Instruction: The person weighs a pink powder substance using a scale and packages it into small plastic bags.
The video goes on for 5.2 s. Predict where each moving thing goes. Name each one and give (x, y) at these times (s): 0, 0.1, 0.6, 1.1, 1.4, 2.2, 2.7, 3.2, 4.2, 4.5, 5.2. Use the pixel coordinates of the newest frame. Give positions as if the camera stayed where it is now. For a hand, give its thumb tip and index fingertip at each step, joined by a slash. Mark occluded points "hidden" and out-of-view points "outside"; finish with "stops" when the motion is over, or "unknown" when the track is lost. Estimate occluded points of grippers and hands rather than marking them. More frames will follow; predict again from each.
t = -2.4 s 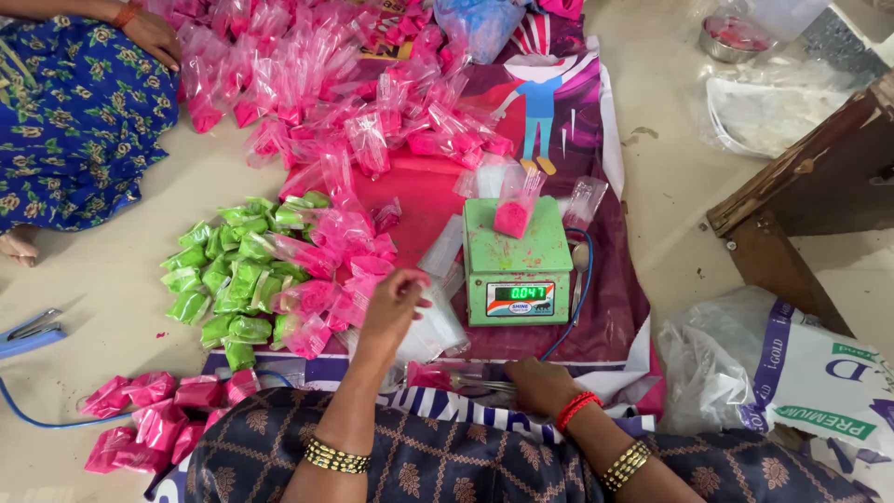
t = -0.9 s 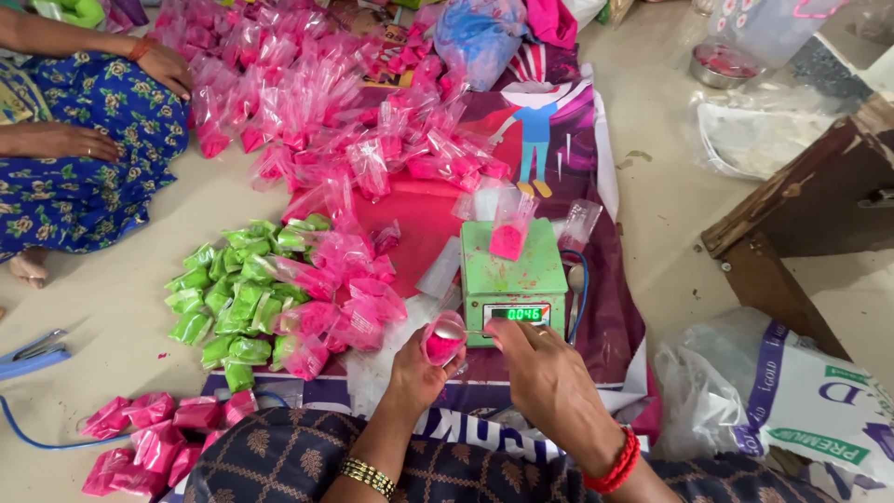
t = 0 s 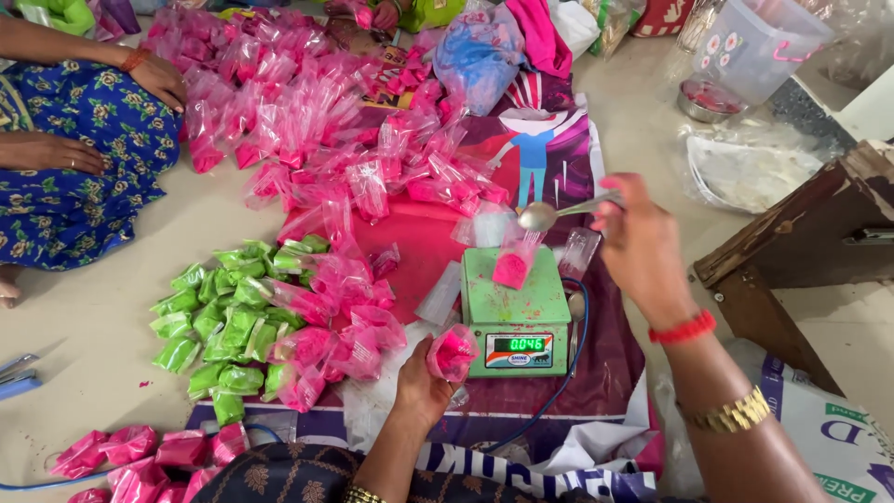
steel spoon: (566, 211) (553, 216) (536, 234) (549, 240) (563, 244) (581, 237) (547, 297) (495, 354) (607, 236) (559, 200) (533, 231)
right hand: (611, 203)/(610, 181) (586, 202)/(579, 180) (553, 225)/(547, 207) (575, 227)/(574, 215) (599, 235)/(599, 226) (630, 241)/(632, 233) (607, 296)/(601, 281) (537, 371)/(523, 341) (668, 250)/(668, 244) (584, 192)/(579, 172) (557, 217)/(551, 201)

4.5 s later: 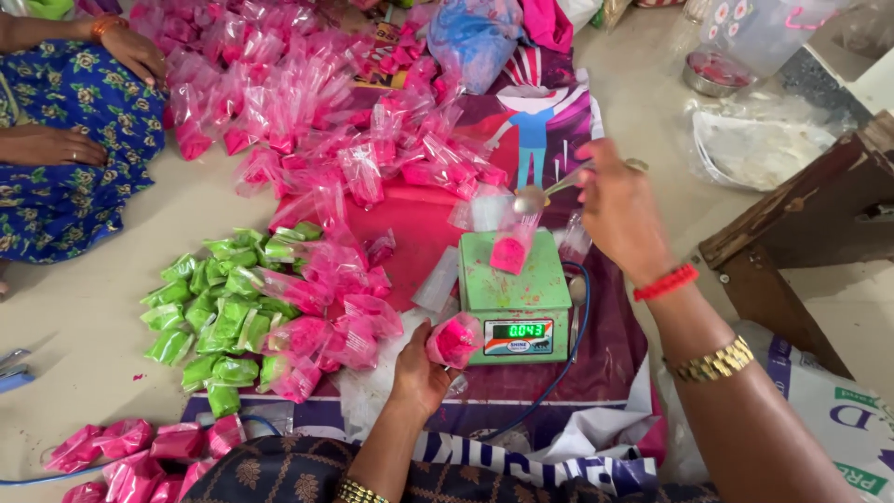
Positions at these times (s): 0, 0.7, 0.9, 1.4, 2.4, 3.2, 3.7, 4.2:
steel spoon: (562, 186) (534, 218) (544, 218) (567, 218) (574, 218) (579, 213) stops
right hand: (588, 177)/(583, 154) (560, 203)/(553, 186) (578, 199)/(574, 186) (606, 206)/(606, 199) (619, 214)/(621, 207) (626, 211)/(629, 201) (632, 211)/(636, 203) (632, 215)/(636, 208)

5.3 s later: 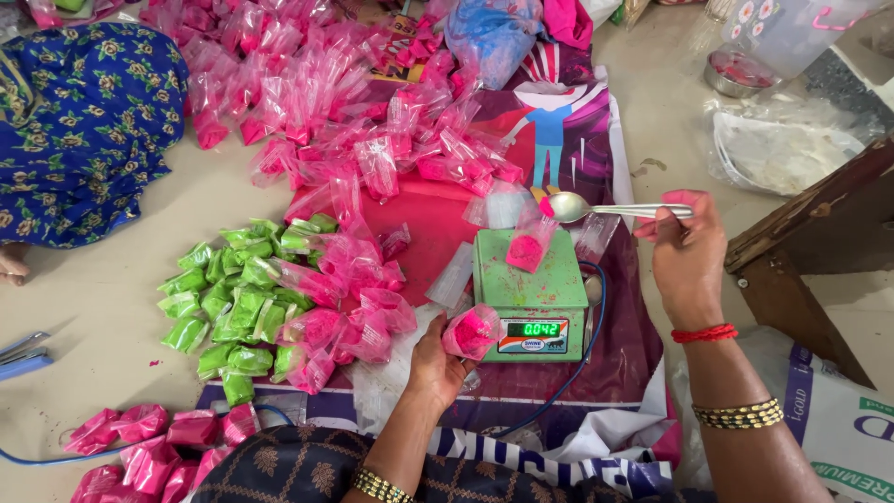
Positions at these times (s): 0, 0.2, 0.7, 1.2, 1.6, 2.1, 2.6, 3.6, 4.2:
steel spoon: (609, 210) (616, 200) (611, 207) (610, 208) (597, 230) (522, 325) (596, 258) (551, 215) (553, 220)
right hand: (659, 210)/(666, 200) (665, 205)/(674, 196) (665, 212)/(672, 204) (665, 214)/(671, 208) (658, 239)/(660, 226) (571, 349)/(564, 329) (665, 268)/(666, 253) (579, 198)/(574, 182) (590, 198)/(584, 187)

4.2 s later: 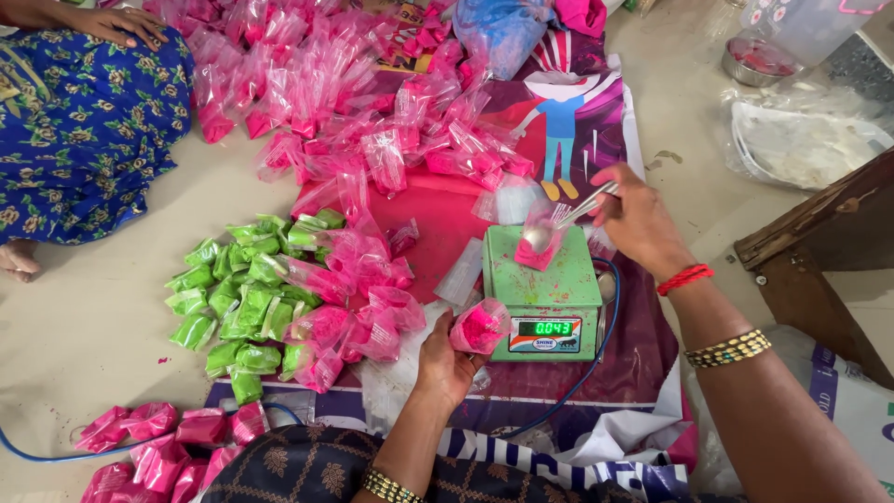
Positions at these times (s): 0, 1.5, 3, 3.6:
steel spoon: (566, 218) (564, 317) (561, 388) (564, 374)
small clear bag of pink powder: (536, 247) (536, 247) (536, 247) (531, 225)
open clear bag of spare pink powder: (479, 327) (479, 331) (485, 392) (485, 392)
left hand: (444, 312)/(466, 314) (444, 315)/(466, 316) (519, 267)/(503, 229) (523, 208)/(515, 207)
right hand: (605, 196)/(598, 184) (624, 322)/(624, 302) (581, 388)/(570, 361) (594, 366)/(584, 344)

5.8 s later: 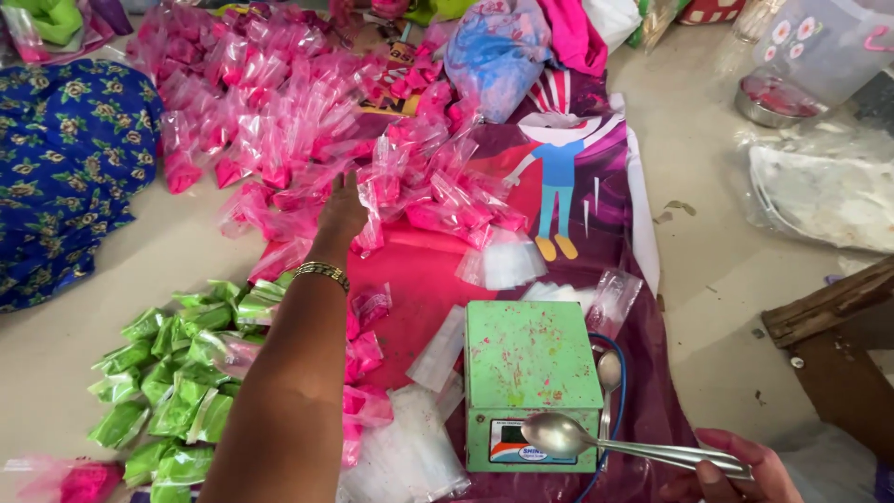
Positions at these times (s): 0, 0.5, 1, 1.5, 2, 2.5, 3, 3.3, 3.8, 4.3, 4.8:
steel spoon: (621, 455) (615, 449) (623, 452) (622, 449) (626, 451) (665, 442) (692, 440) (700, 444) (689, 439) (728, 421) (550, 364)
small clear bag of pink powder: hidden hidden (409, 305) (421, 315) (413, 322) (453, 310) (517, 336) (524, 339) (539, 348) stops
left hand: (363, 207)/(348, 170) (365, 193)/(365, 181) (398, 297)/(403, 292) (410, 282)/(407, 278) (424, 336)/(420, 320) (455, 284)/(446, 287) (512, 294)/(504, 303) (517, 293)/(510, 299) (429, 402)/(434, 389) (433, 406)/(439, 400) (455, 424)/(460, 415)

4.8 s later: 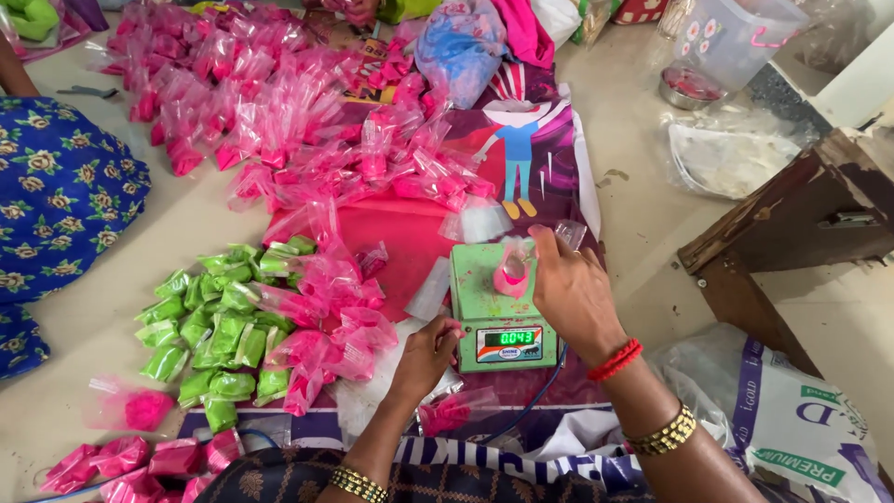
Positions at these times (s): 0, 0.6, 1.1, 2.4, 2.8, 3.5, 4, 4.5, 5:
steel spoon: (528, 254) (551, 263) (540, 273) (567, 279) (595, 284) (600, 353) (593, 357) (533, 387) (480, 418)
open clear bag of spare pink powder: (446, 414) (446, 414) (446, 414) (446, 414) (446, 414) hidden hidden (457, 390) (452, 396)
left hand: (456, 333)/(458, 330) (498, 313)/(488, 281) (511, 321)/(493, 283) (504, 321)/(484, 280) (473, 332)/(472, 312) (497, 396)/(502, 378) (449, 386)/(455, 385) (441, 386)/(450, 365) (442, 385)/(451, 363)
right hand: (546, 263)/(537, 232) (572, 273)/(571, 252) (556, 281)/(555, 262) (602, 282)/(603, 276) (639, 295)/(639, 288) (652, 374)/(649, 363) (646, 377)/(643, 366) (580, 392)/(577, 381) (515, 466)/(494, 430)

